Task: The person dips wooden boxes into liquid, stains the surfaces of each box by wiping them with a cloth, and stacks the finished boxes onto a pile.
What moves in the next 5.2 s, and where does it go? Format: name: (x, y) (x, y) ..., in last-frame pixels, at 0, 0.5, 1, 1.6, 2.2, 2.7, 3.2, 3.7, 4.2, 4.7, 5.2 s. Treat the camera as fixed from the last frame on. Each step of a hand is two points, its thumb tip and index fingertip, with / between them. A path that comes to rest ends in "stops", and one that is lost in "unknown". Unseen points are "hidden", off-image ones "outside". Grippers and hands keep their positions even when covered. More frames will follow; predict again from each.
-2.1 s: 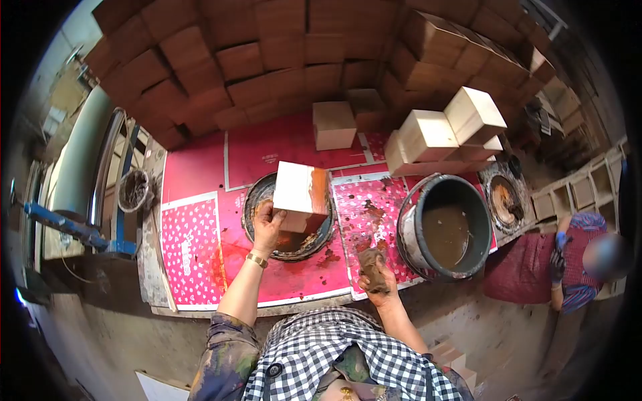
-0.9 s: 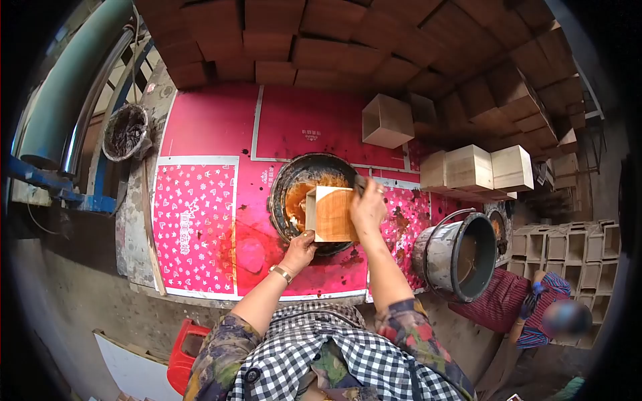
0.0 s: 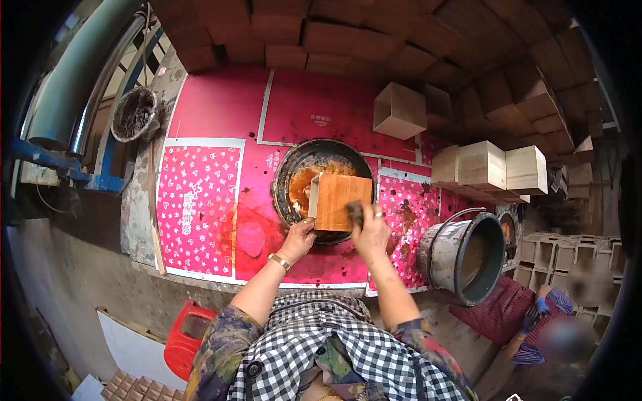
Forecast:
wooden box: (340, 203) (337, 195) (351, 201) (340, 193) (332, 193) (331, 192) (344, 195) (340, 190) stops
stained brown cloth: (355, 212) (355, 166) (370, 242) (383, 194) (351, 164) (349, 161) (383, 239) (382, 201) (364, 193) (353, 195) (347, 232)
left hand: (313, 232)/(317, 225) (316, 223)/(319, 214) (319, 208)/(328, 194) (318, 220)/(326, 214) (314, 222)/(320, 217) (313, 222)/(320, 214) (320, 204)/(326, 192) (315, 217)/(322, 211) stops
right hand: (354, 220)/(354, 205) (351, 178)/(361, 163) (365, 244)/(377, 235) (378, 197)/(389, 189) (348, 177)/(356, 163) (347, 173)/(354, 161) (376, 241)/(385, 230) (378, 205)/(389, 196) (362, 199)/(368, 184) (354, 201)/(358, 185) (349, 243)/(351, 225)

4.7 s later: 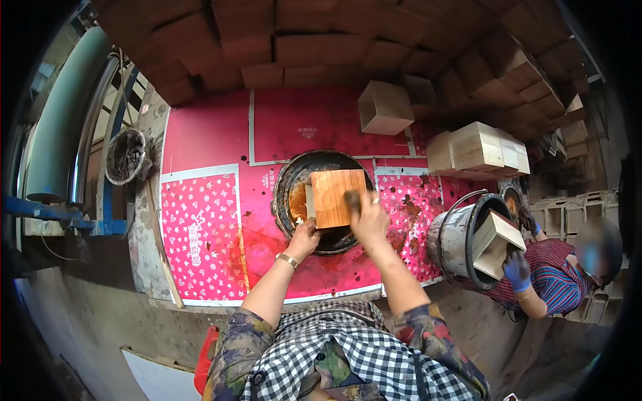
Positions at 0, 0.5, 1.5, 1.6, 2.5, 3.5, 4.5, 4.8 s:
wooden box: (336, 198) (339, 198) (338, 203) (335, 205) (340, 207) (333, 215) (323, 227) (335, 264)
stained brown cloth: (352, 202) (352, 239) (322, 230) (352, 215) (386, 219) (370, 181) (336, 253) (354, 196)
left hand: (316, 231)/(322, 220) (320, 233)/(326, 219) (324, 238)/(328, 229) (322, 237)/(325, 229) (322, 207)/(324, 197) (317, 248)/(325, 240) (307, 280)/(321, 269) (305, 299)/(319, 291)
right hand: (354, 208)/(355, 191) (356, 249)/(355, 231) (335, 231)/(332, 217) (354, 222)/(353, 209) (381, 218)/(390, 212) (368, 190)/(376, 178) (346, 255)/(339, 233) (354, 200)/(355, 183)

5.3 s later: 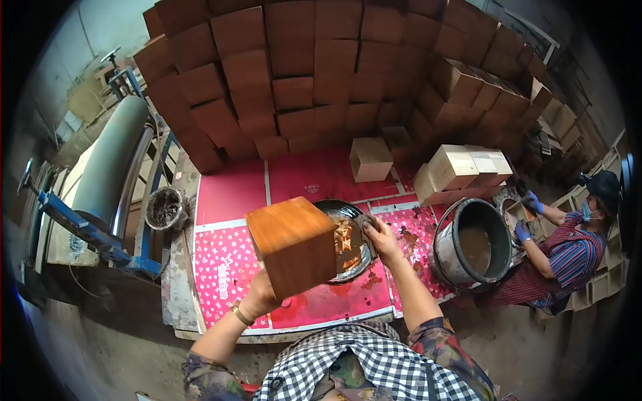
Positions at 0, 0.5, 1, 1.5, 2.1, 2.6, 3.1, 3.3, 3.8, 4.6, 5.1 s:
wooden box: (292, 246) (298, 248) (298, 257) (306, 252) (297, 280) (297, 279) (282, 289) (282, 291) (274, 290) (278, 289) (282, 286)
stained brown cloth: (366, 224) (313, 243) (345, 255) (352, 256) (349, 258) (307, 257) (292, 264) (283, 263) (298, 305) (295, 301) (300, 275)
left hand: (285, 289)/(290, 282) (275, 278)/(278, 258) (265, 271)/(267, 254) (278, 233)/(288, 230) (331, 282)/(317, 276) (285, 302)/(282, 300) (298, 320)/(292, 307) (272, 318)/(277, 302) (282, 317)/(280, 313) (267, 308)/(268, 302) (263, 311)/(268, 297)
right hand: (363, 225)/(358, 219) (317, 244)/(316, 226) (341, 254)/(339, 244) (346, 256)/(353, 242) (344, 258)/(347, 250) (315, 264)/(305, 253) (300, 269)/(290, 259) (291, 268)/(281, 261) (309, 306)/(298, 295) (302, 308)/(292, 296) (306, 283)/(298, 269)

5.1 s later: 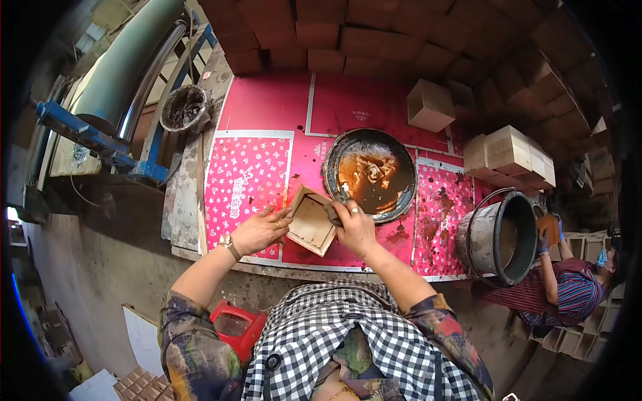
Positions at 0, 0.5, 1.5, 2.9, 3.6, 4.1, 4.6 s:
wooden box: (311, 221) (304, 222) (298, 212) hidden hidden hidden hidden
stained brown cloth: (334, 212) (321, 243) (391, 247) hidden (350, 240) (434, 252) (450, 259)
wooden box: (430, 106) (430, 106) (430, 106) (430, 106) (430, 106) (430, 106) (506, 111)
left hand: (279, 243)/(290, 228) (284, 247)/(283, 243) (272, 241)/(275, 234) unknown
right hand: (338, 222)/(335, 204) (334, 246)/(326, 237) (387, 245)/(392, 235) (334, 208)/(342, 201) (346, 239)/(356, 229) (432, 251)/(436, 241) (450, 259)/(452, 251)

